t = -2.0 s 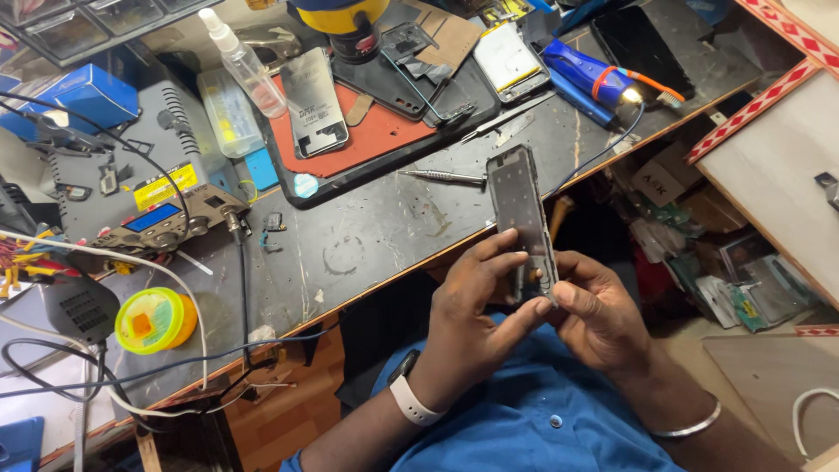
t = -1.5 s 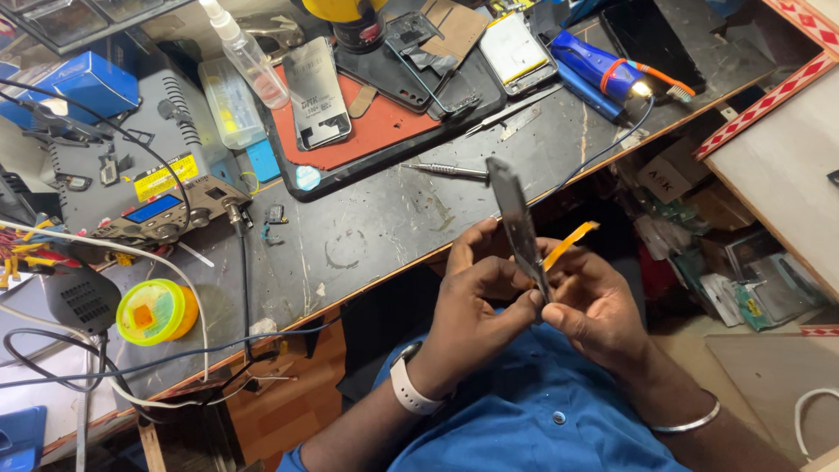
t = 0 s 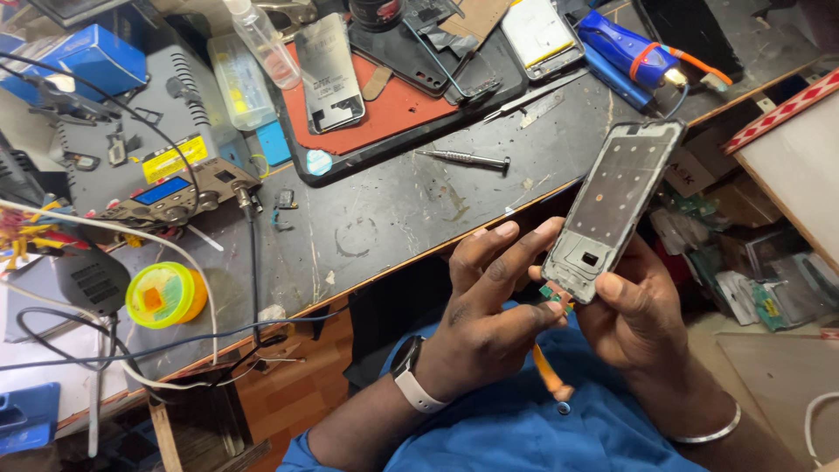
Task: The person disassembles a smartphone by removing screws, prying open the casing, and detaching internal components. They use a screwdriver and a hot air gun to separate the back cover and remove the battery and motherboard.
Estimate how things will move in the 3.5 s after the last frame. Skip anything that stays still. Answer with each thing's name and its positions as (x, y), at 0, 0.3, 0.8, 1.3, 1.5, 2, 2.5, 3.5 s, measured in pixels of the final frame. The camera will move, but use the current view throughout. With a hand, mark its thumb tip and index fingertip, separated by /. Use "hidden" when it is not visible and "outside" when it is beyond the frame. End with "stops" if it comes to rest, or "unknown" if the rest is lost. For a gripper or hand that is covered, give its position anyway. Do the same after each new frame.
gray smartphone frame: (613, 210) (634, 206) (679, 182) (450, 256) (422, 231) (411, 211) (394, 203) (408, 197)
orange flex cable with small circuit board: (545, 347) (525, 340) (276, 197) (296, 180) stops
left hand: (556, 310)/(551, 314) (553, 311)/(546, 305) (328, 215)/(315, 210) (412, 235)/(395, 188) (388, 225)/(355, 188) (375, 216)/(340, 192) (393, 233)/(337, 175) (404, 235)/(347, 179)
right hand: (610, 281)/(580, 221) (610, 285)/(595, 212) (741, 258)/(652, 185) (506, 272)/(461, 287) (497, 234)/(476, 234) (496, 204)/(480, 189) (534, 85)/(534, 74) (545, 75)/(540, 71)

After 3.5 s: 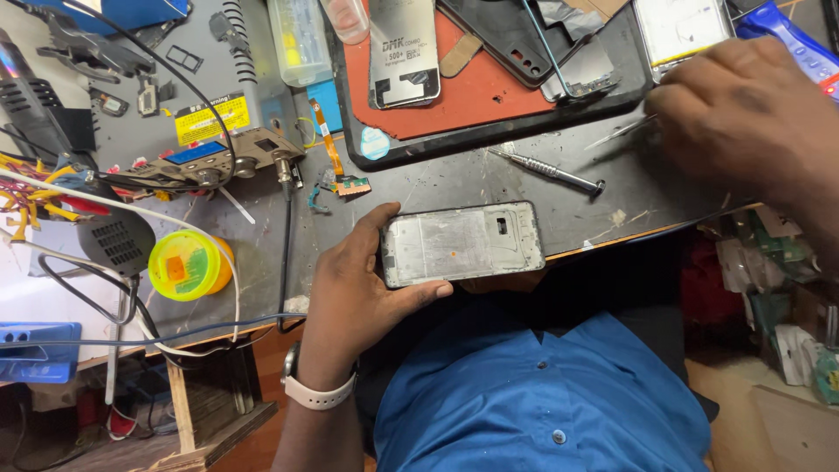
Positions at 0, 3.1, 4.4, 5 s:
gray smartphone frame: (463, 244) hidden (482, 241) (482, 241)
thin flat metal scraping tool: (632, 126) hidden (792, 196) outside
white keypad phone: hidden hidden (699, 174) (795, 155)

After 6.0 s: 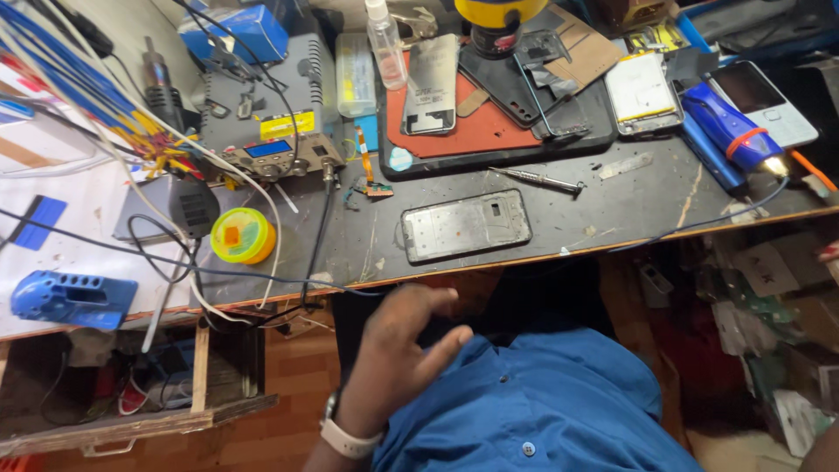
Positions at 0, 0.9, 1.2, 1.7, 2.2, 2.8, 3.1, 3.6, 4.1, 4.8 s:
gray smartphone frame: (465, 226) (460, 228) (465, 223) (463, 222) (460, 223) (450, 209) (450, 219) (448, 221) (447, 223) (434, 231)
thin flat metal scraping tool: hidden (552, 237) (547, 231) (540, 226) (518, 219) (529, 216) (541, 219) (541, 223) (565, 204) (613, 172)
left hand: (468, 333)/(451, 294) (477, 242)/(461, 180) (481, 242)/(462, 178) (482, 237)/(463, 173) (476, 242)/(463, 175) (460, 254)/(420, 159) (475, 217)/(424, 173) (472, 219)/(421, 175) (469, 226)/(418, 179) (471, 240)/(420, 187)

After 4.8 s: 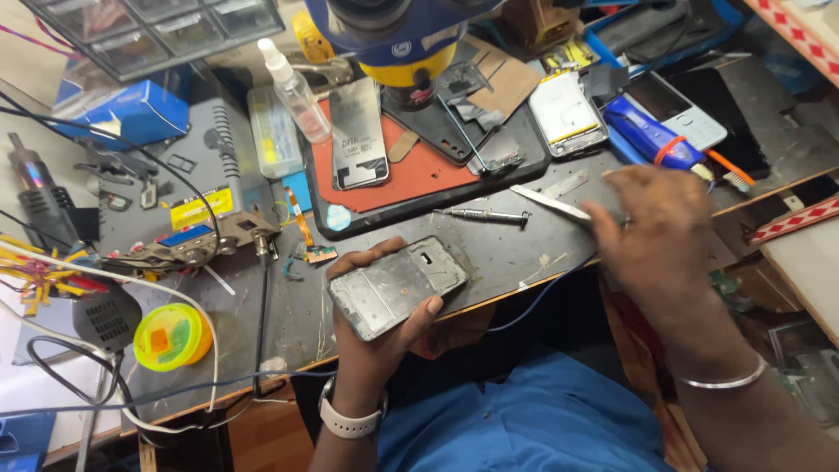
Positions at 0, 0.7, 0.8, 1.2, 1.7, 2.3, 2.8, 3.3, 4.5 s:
gray smartphone frame: (397, 288) (396, 294) (395, 295) (395, 295) (398, 290) (387, 278) (362, 265) stops
thin flat metal scraping tool: (566, 210) (529, 206) stops
blue corded rotary tool with orange band: (653, 136) (756, 133) (749, 154) (672, 236) (635, 249) (614, 253) (592, 299) (601, 309) (569, 326)
left hand: (438, 303)/(374, 257) (436, 308)/(374, 265) (436, 310)/(373, 266) (434, 309)/(372, 268) (437, 305)/(375, 264) (416, 292)/(355, 245) (379, 273)/(336, 234) (367, 256)/(340, 231) (367, 259)/(343, 232)
right hand: (593, 209)/(614, 179) (798, 145)/(829, 123) (806, 174)/outside (751, 228)/(713, 234) (682, 251)/(621, 243) (533, 269)/(547, 220) (504, 270)/(518, 258) (518, 252)/(521, 298) (511, 264)/(506, 298)

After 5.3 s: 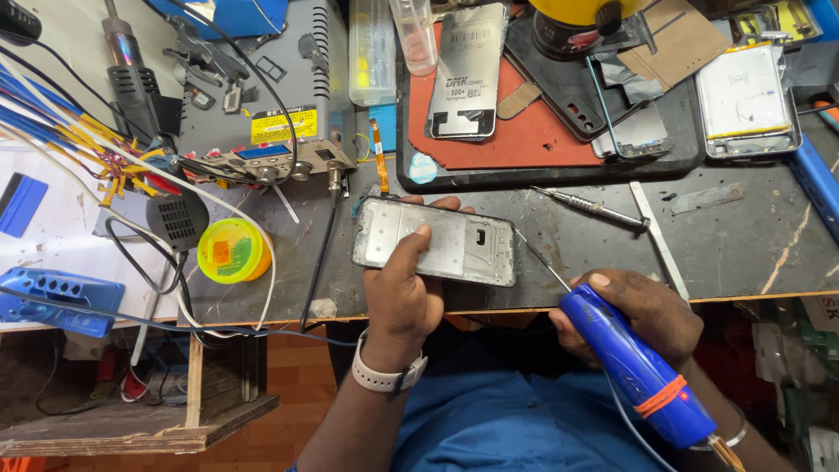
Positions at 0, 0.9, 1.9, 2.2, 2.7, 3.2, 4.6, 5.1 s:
blue corded rotary tool with orange band: (637, 366) (628, 368) (669, 366) (691, 362) (729, 350) (728, 346) (723, 350) (715, 361)
left hand: (424, 232)/(418, 201) (416, 226)/(417, 198) (411, 224)/(421, 198) (408, 224)/(425, 199) (395, 226)/(428, 204) (403, 223)/(431, 200) (407, 224)/(438, 203) (405, 225)/(436, 205)
right hand: (600, 274)/(564, 322) (548, 314)/(593, 278) (610, 281)/(595, 326) (602, 312)/(630, 270) (637, 295)/(633, 265) (622, 316)/(658, 270) (613, 325)/(649, 277) (604, 333)/(645, 283)

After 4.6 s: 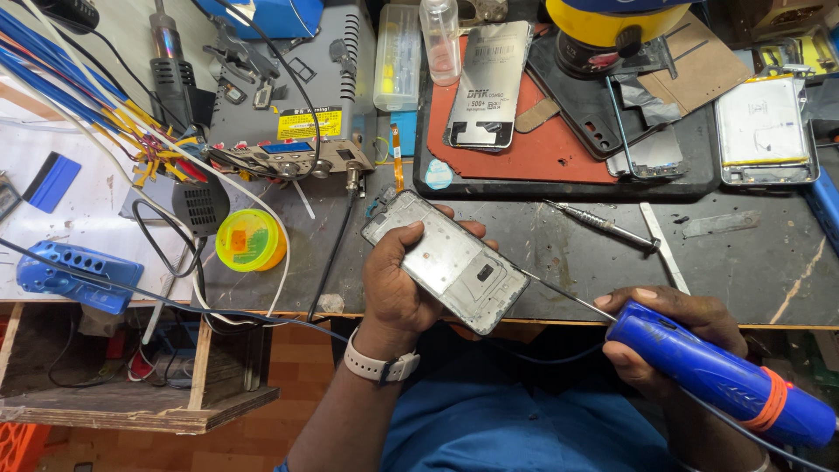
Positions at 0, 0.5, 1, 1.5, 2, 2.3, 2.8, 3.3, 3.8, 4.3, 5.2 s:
gray smartphone frame: (446, 262) (444, 262) (449, 262) (449, 265) (450, 265) (456, 270) (460, 274) (460, 275) (461, 277) (465, 281) (469, 284)
blue corded rotary tool with orange band: (721, 375) (712, 384) (722, 374) (715, 376) (700, 379) (699, 379) (696, 382) (684, 389) (674, 391) (672, 391) (660, 397)
left hand: (415, 228)/(447, 209) (414, 228)/(445, 211) (417, 228)/(449, 210) (418, 228)/(451, 211) (421, 229)/(454, 213) (428, 230)/(464, 221) (429, 233)/(469, 225) (430, 232)/(469, 225) (432, 234)/(472, 227) (437, 237)/(476, 231) (444, 241)/(484, 234)
right hand: (612, 342)/(651, 296) (603, 349)/(646, 302) (608, 349)/(649, 297) (604, 351)/(640, 298) (598, 349)/(631, 299) (597, 348)/(630, 295) (593, 352)/(629, 298) (586, 357)/(620, 303) (574, 354)/(611, 300) (573, 352)/(608, 301) (567, 353)/(608, 298)

